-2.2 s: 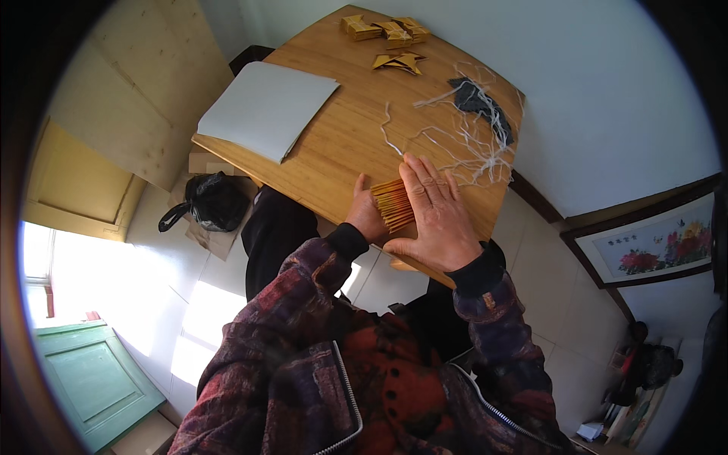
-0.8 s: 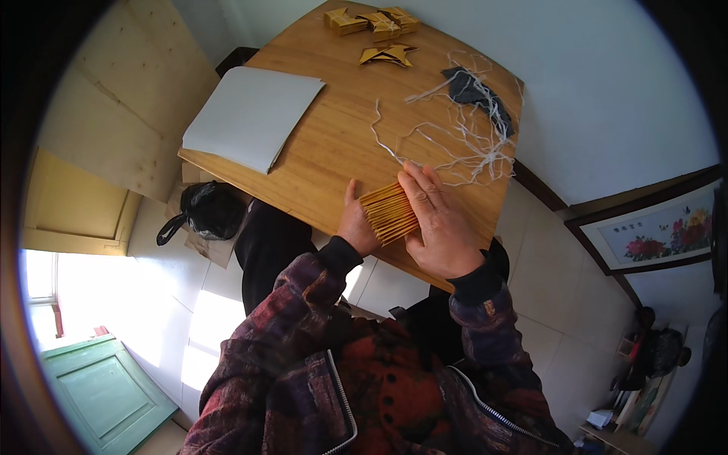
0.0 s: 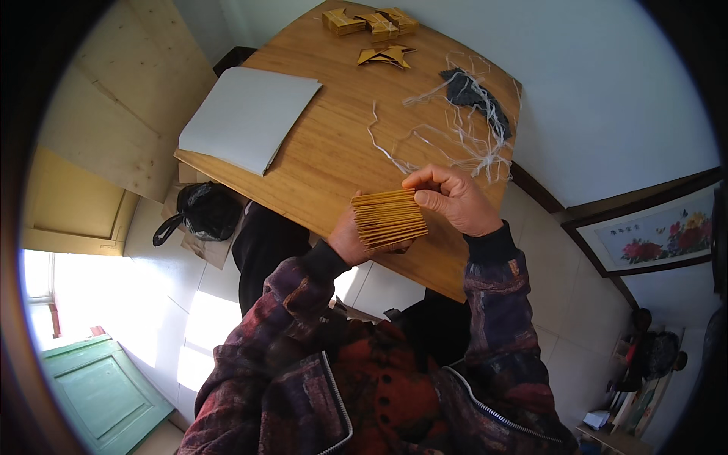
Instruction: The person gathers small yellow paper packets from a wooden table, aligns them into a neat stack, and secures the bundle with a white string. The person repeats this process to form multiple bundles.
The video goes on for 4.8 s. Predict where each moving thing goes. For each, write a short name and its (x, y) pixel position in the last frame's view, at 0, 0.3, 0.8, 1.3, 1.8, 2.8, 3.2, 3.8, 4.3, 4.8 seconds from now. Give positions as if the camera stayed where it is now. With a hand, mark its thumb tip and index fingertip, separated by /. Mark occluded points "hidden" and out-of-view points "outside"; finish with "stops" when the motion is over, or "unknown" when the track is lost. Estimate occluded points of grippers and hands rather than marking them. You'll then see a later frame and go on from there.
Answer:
stack of folded gold paper packets: (389, 218) (377, 260) (383, 286) (385, 279) (383, 225) (378, 225) (377, 223) (380, 211) (372, 287) (380, 308)
left hand: (392, 232)/(410, 207) (393, 305)/(426, 255) (395, 332)/(427, 269) (405, 316)/(424, 268) (369, 195)/(399, 187) (397, 226)/(406, 199) (397, 223)/(404, 198) (401, 235)/(404, 202) (349, 317)/(399, 267) (362, 331)/(412, 287)
right hand: (413, 193)/(404, 185) (407, 230)/(404, 230) (426, 263)/(430, 264) (426, 271)/(427, 258) (380, 274)/(397, 194) (377, 259)/(380, 190) (375, 259)/(380, 190) (407, 245)/(440, 179) (431, 321)/(453, 278) (433, 326)/(446, 296)

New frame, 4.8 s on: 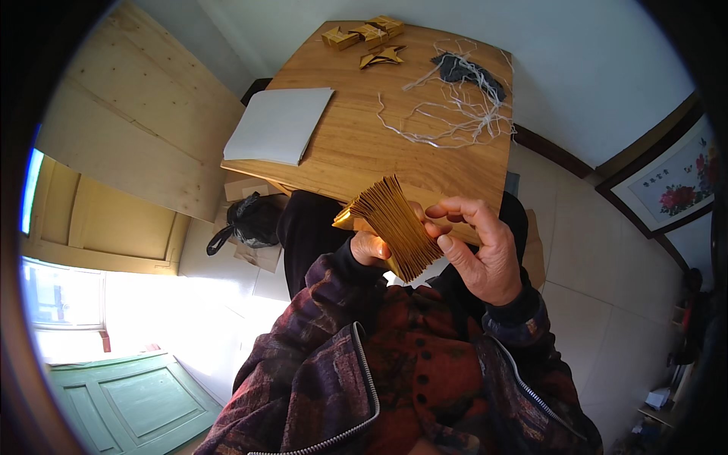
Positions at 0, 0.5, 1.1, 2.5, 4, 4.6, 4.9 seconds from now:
stack of folded gold paper packets: (390, 227) (398, 226) (372, 201) (372, 209) (400, 226) (403, 244) (404, 235)
left hand: (378, 252)/(420, 214) (399, 252)/(433, 217) (358, 216)/(389, 175) (350, 224)/(389, 185) (436, 254)/(443, 224) (429, 253)/(436, 227) (406, 224)/(430, 215)
right hand: (439, 237)/(444, 208) (425, 252)/(431, 211) (448, 221)/(446, 204) (438, 230)/(441, 228) (418, 242)/(426, 207) (427, 254)/(425, 214) (416, 255)/(424, 203)

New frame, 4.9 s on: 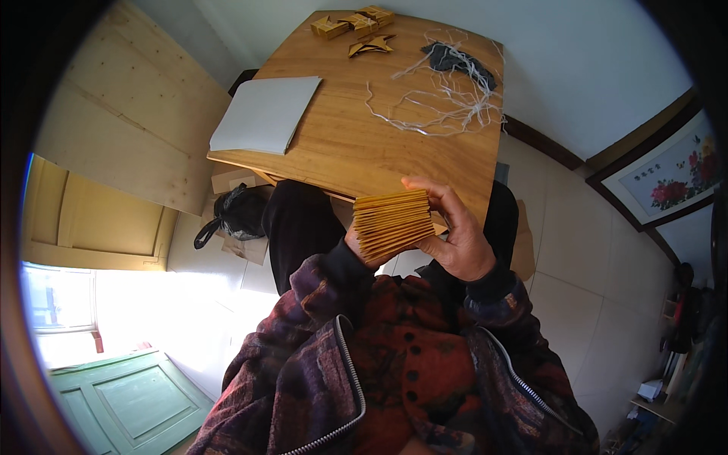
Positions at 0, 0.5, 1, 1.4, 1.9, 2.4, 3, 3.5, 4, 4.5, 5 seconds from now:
stack of folded gold paper packets: (392, 223) (396, 199) (377, 180) (366, 166) (390, 168) (393, 169) (390, 167) (413, 160) (453, 159) (466, 157) (438, 150)
left hand: (394, 212)/(419, 203) (419, 227)/(424, 194) (411, 200)/(412, 177) (392, 193)/(396, 162) (373, 153)/(396, 152) (397, 182)/(400, 165) (402, 185)/(401, 162) (414, 187)/(410, 159) (403, 225)/(392, 149) (467, 229)/(436, 153) (449, 191)/(430, 155)
right hand: (405, 243)/(413, 189) (406, 215)/(412, 168) (391, 193)/(398, 161) (380, 179)/(383, 158) (400, 177)/(401, 157) (397, 177)/(401, 156) (395, 177)/(397, 155) (408, 183)/(412, 157) (473, 171)/(457, 141) (487, 171)/(455, 149) (459, 169)/(432, 144)

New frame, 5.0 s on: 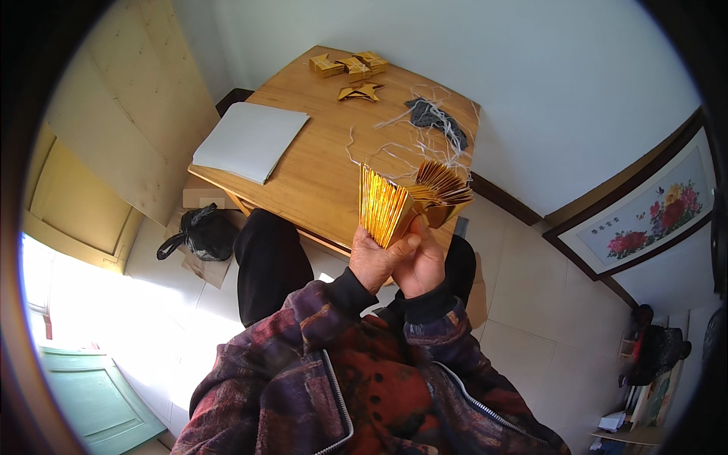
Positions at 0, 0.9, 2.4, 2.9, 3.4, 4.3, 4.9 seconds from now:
stack of folded gold paper packets: (409, 202) (360, 174) (377, 212) (378, 213) (380, 202) (372, 212) (367, 214)
left hand: (415, 240)/(401, 206) (347, 186)/(347, 163) (381, 222)/(366, 199) (379, 223)/(368, 200) (370, 237)/(344, 181) (377, 224)/(364, 201) (378, 230)/(361, 198)
right hand: (426, 221)/(404, 196) (382, 225)/(373, 209) (363, 222)/(364, 211) (364, 227)/(364, 213) (402, 202)/(401, 198) (389, 208)/(389, 208) (386, 210)/(386, 210)

